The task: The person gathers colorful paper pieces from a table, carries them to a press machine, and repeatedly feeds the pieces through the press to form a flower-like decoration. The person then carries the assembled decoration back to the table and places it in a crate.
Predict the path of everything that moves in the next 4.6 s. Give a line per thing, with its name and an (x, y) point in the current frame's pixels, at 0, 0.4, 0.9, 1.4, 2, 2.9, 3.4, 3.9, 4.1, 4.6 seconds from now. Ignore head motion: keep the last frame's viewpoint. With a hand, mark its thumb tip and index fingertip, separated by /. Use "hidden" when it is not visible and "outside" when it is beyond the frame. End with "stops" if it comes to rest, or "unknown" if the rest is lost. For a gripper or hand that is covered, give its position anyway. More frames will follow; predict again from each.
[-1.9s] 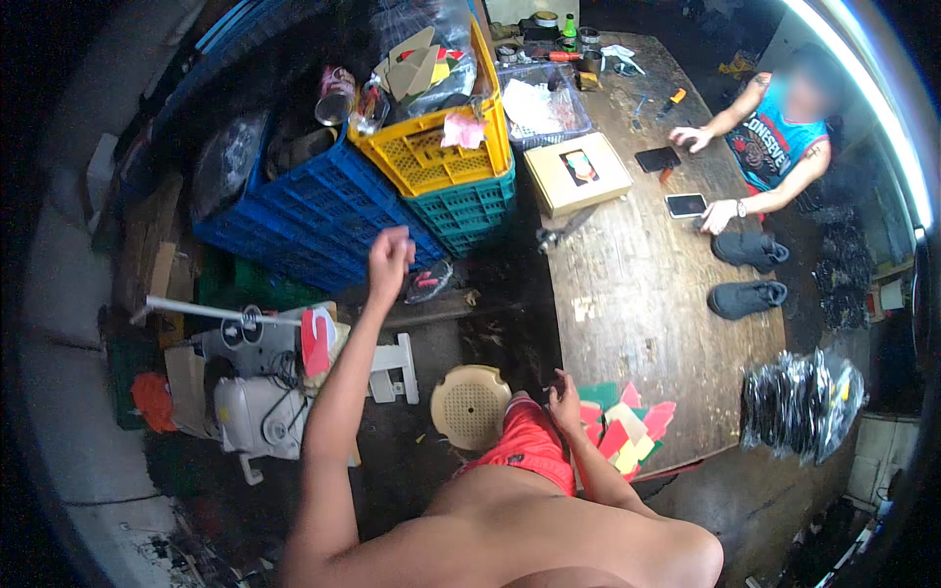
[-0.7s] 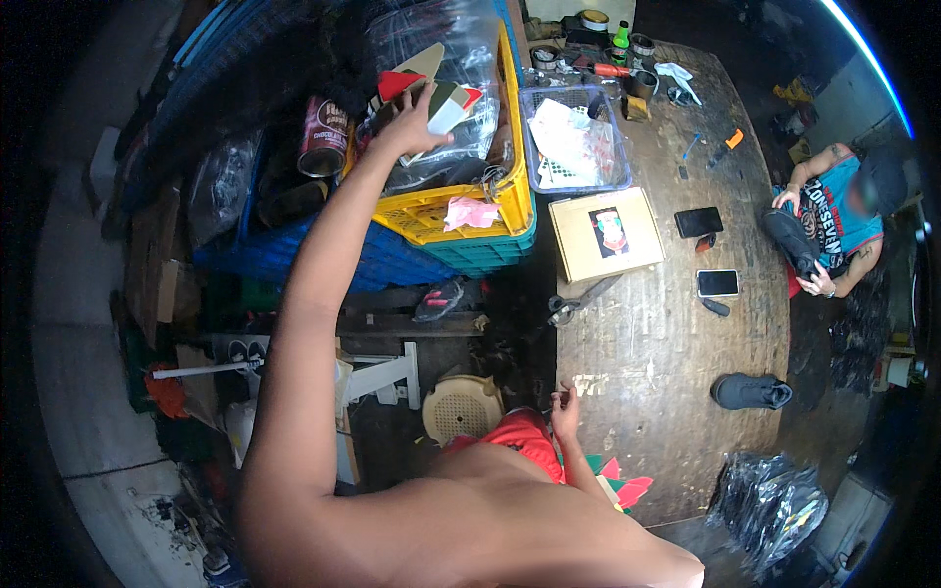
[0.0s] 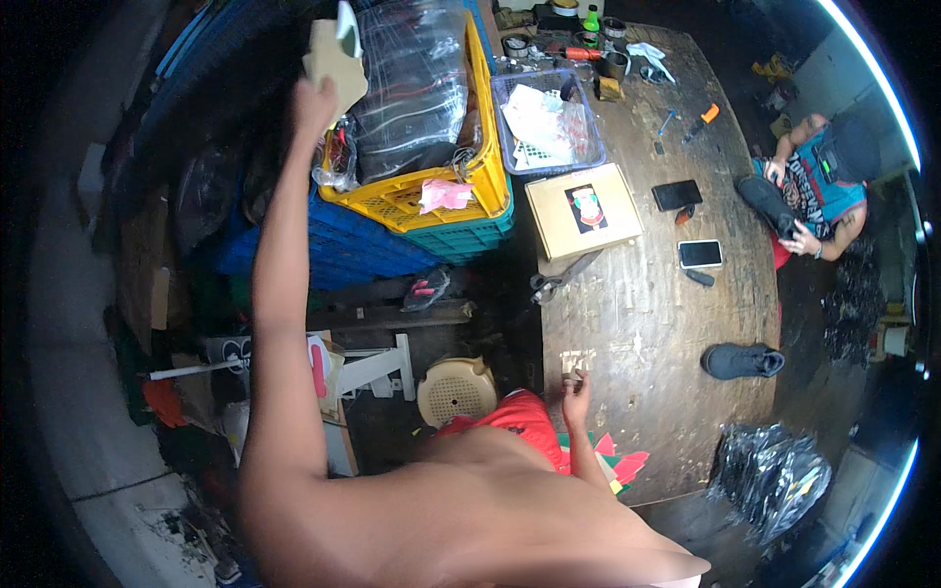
stack of cardboard pattern pieces: (335, 62) (369, 196) (590, 369) (617, 442) (617, 442) (617, 442) (617, 442) hidden hidden hidden
left hand: (331, 78)/(321, 83) (329, 210)/(325, 192) (556, 339)/(569, 326) (463, 333)/(462, 329) (572, 395)/(572, 394) (688, 413)/(683, 410) (738, 405)/(734, 403) unknown
right hand: (569, 382)/(577, 371) (555, 380)/(561, 372) (529, 398)/(536, 390) (506, 486)/(506, 484) (514, 523)/(511, 523) (617, 519)/(615, 517) (673, 514)/(669, 512) unknown

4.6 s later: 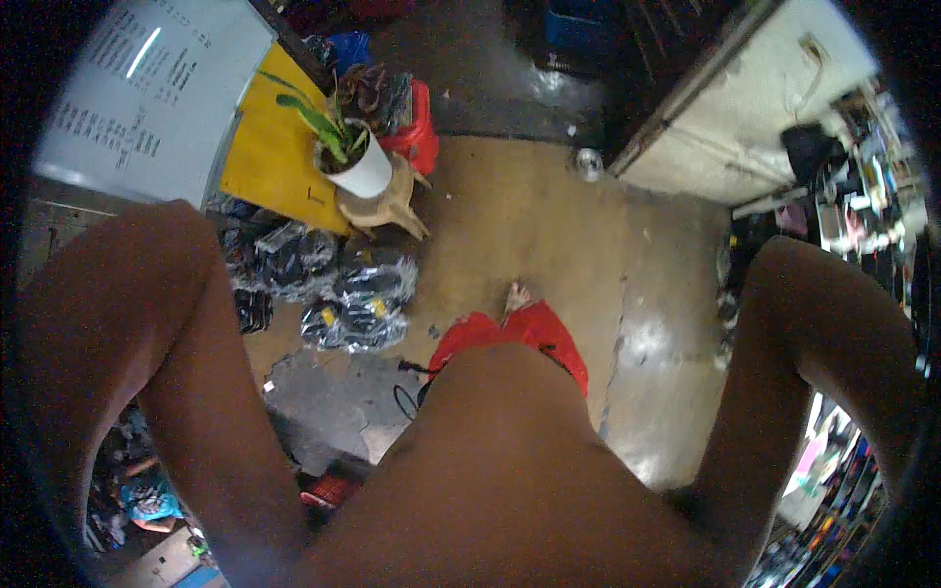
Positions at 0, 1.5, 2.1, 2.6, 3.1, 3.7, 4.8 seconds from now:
left hand: outside (389, 152)/(394, 161) (391, 9)/(393, 13) outside outside outside outside
right hand: outside (521, 57)/(523, 64) (512, 48)/(511, 50) outside/(502, 0) (484, 14)/(484, 18) outside outside

